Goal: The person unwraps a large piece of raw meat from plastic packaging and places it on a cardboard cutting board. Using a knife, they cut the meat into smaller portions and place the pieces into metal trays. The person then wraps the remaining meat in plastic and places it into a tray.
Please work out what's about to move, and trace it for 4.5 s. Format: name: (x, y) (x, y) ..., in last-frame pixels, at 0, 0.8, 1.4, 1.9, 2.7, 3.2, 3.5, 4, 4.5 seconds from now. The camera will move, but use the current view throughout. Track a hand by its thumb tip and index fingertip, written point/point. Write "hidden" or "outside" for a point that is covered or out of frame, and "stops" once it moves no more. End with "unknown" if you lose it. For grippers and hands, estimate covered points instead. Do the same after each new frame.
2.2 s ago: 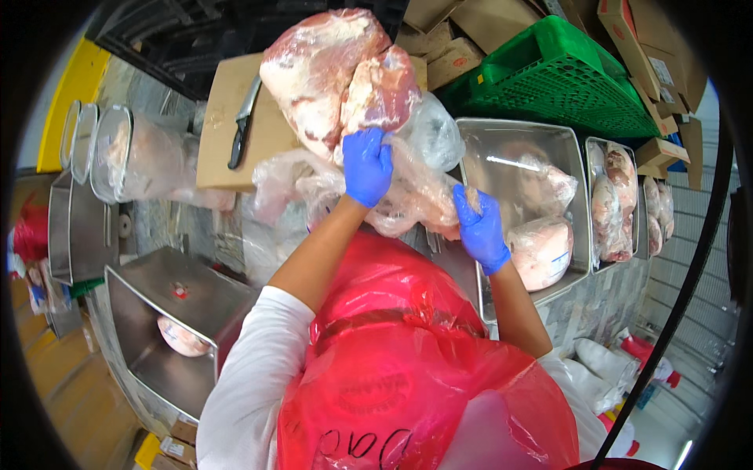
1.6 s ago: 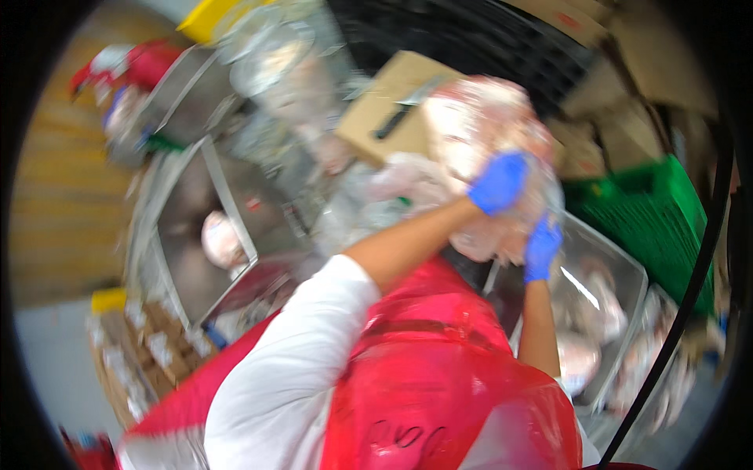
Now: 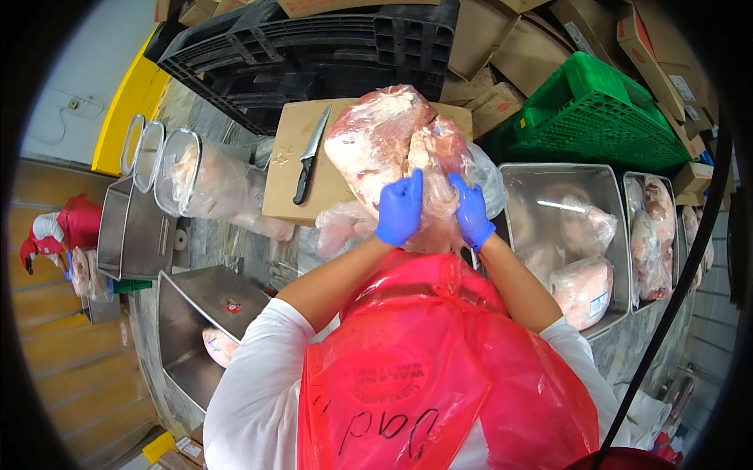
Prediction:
large bare raw pork leg: (394, 141) (394, 141) (394, 141) (394, 141) (394, 141) (394, 141) (405, 163) (397, 175) (363, 154)
crumpled stained plastic bag: (438, 206) (540, 116) (320, 225) (182, 337) (90, 171) (184, 173) stops
left hand: (420, 177)/(419, 199) (477, 220)/(484, 149) (231, 267)/(242, 257) (117, 426)/(105, 391) (80, 191)/(75, 183) (270, 158)/(282, 149) (327, 153)/(351, 149) (317, 146)/(338, 140) (282, 198)/(299, 185)
right hand: (452, 179)/(441, 179) (563, 96)/(578, 68) (427, 229)/(431, 185) (213, 281)/(212, 261) (173, 176)/(176, 153) (503, 210)/(506, 207) (485, 163)/(467, 159) (481, 150)/(453, 141) (450, 72)/(410, 76)

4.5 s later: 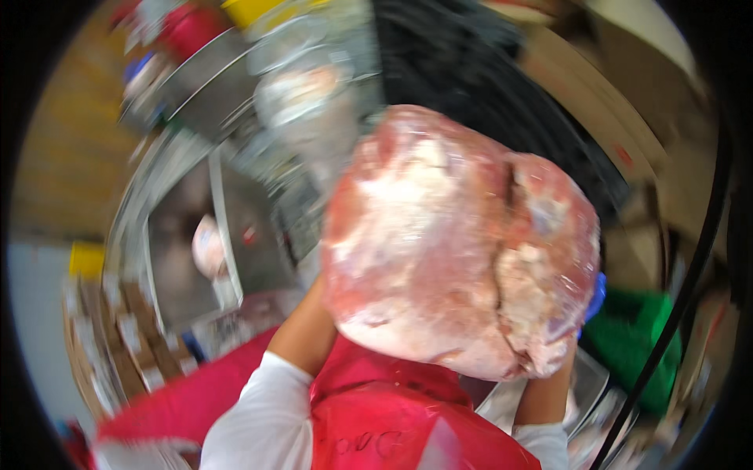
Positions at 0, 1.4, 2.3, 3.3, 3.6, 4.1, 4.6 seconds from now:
large bare raw pork leg: (456, 244) (234, 268) (234, 268) hidden hidden hidden hidden
clear plastic sheet: (434, 315) (434, 315) (434, 315) (434, 315) (434, 315) (450, 340) (465, 297)
black-handled knife: (410, 204) (410, 204) (410, 204) (410, 204) (410, 204) (414, 198) (421, 186)
white and blue label: hidden (170, 234) (193, 225) (266, 84) (286, 84) stops
left hand: (352, 216)/(379, 213) (217, 286)/(218, 287) (200, 224)/(193, 235) (262, 88)/(262, 79) (308, 137)/(314, 125) (397, 231)/(390, 199) (412, 246)/(401, 232)
right hand: (596, 286)/(567, 252) (225, 198)/(231, 200) (350, 258)/(360, 265) (327, 287)/(337, 297) (372, 330)/(391, 335) (433, 373)/(441, 349) (459, 190)/(465, 191)

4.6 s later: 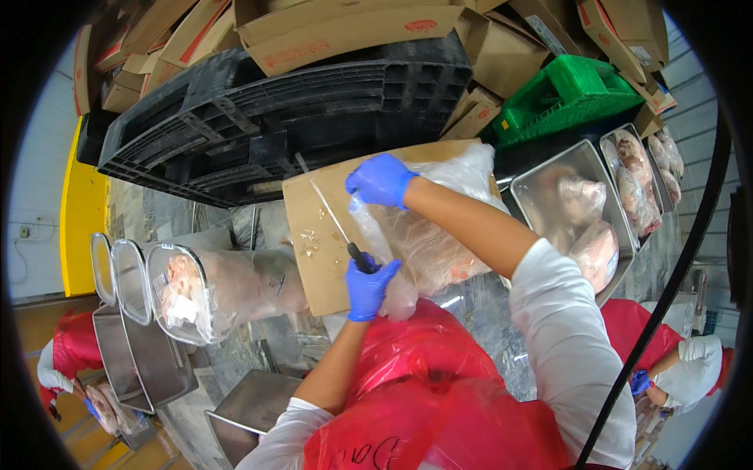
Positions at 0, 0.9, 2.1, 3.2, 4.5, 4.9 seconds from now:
clear plastic sheet: (435, 223) (369, 233) (394, 216) (420, 215) (582, 193) (582, 193)
black-handled knife: (339, 229) (272, 228) (287, 279) (340, 256) hidden hidden
left hand: (385, 258)/(369, 261) (298, 258)/(288, 257) (315, 304)/(307, 312) (327, 282)/(316, 286) (588, 250)/(586, 238) (606, 250)/(595, 242)
right hand: (356, 198)/(358, 193) (424, 157)/(432, 155) (515, 236)/(517, 238) (502, 251)/(515, 239) (579, 296)/(572, 298) (579, 293)/(569, 289)

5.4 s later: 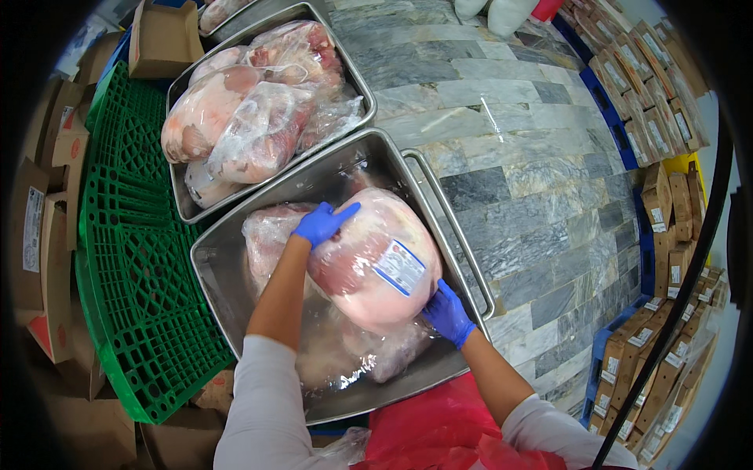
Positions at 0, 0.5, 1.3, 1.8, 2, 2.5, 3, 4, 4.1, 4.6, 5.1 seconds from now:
plastic-wrapped pork leg with label: (374, 258) (397, 275) (405, 250) (379, 343) (380, 351) (374, 339) (374, 330) (394, 444) (382, 463) outside outside
left hand: (357, 212)/(338, 221) (423, 313)/(383, 281) (384, 298)/(408, 295) (355, 329)/(366, 316) (348, 350)/(347, 330) (314, 350)/(328, 341) (315, 347)/(331, 337) outside outside outside outside
right hand: (442, 279)/(420, 282) (457, 286)/(461, 260) (353, 196)/(356, 210) (369, 323)/(359, 294) (353, 357)/(347, 324) (381, 282)/(386, 266) (404, 277)/(394, 274) (380, 334)/(356, 343) (340, 378)/(318, 384) outside outside

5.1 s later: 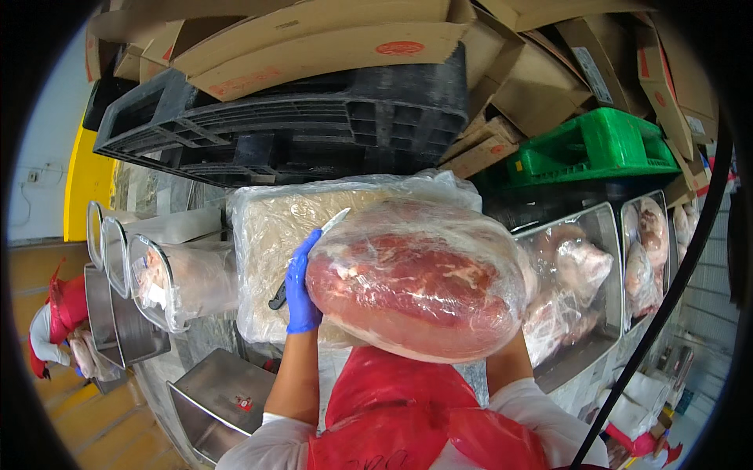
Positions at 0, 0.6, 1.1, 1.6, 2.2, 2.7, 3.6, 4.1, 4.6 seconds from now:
plastic-wrapped pork leg with label: (414, 280) (414, 299) (377, 305) (373, 288) (381, 290) (393, 297) (381, 276) (374, 273) (374, 274)
left hand: (303, 255)/(314, 238) (342, 265)/(345, 235) (335, 337)/(287, 309) (366, 327)/(349, 306) (414, 301)/(424, 284) (475, 192)/(476, 177) (374, 263)/(345, 227) (370, 324)/(358, 307) (402, 335)/(389, 332)
right hand: (518, 246)/(495, 226) (488, 304)/(481, 285) (430, 261)/(441, 219) (448, 307)/(457, 282) (458, 275)/(457, 268) (506, 266)/(504, 275) (516, 242)/(503, 241) stops

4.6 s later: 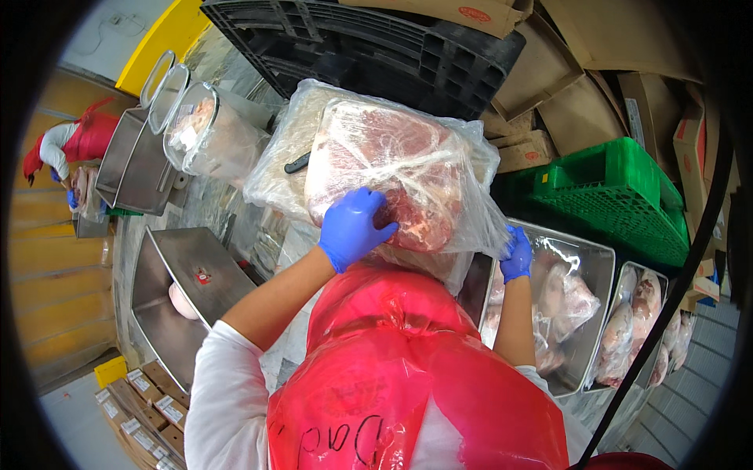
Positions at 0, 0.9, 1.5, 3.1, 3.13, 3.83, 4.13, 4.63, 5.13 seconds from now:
left hand: (391, 217)/(381, 206) (381, 211)/(379, 208) (383, 211)/(382, 205) (411, 172)/(408, 162) (411, 173)/(409, 163) (442, 153)/(458, 112) (455, 164)/(455, 148) (456, 145)/(467, 140) (372, 127)/(371, 127)
right hand: (519, 228)/(506, 226) (515, 221)/(503, 219) (512, 219)/(501, 218) (502, 203)/(526, 196) (489, 197)/(511, 189) (462, 136)/(464, 137) (470, 158)/(468, 159) (465, 188)/(466, 192) (491, 217)/(489, 217)

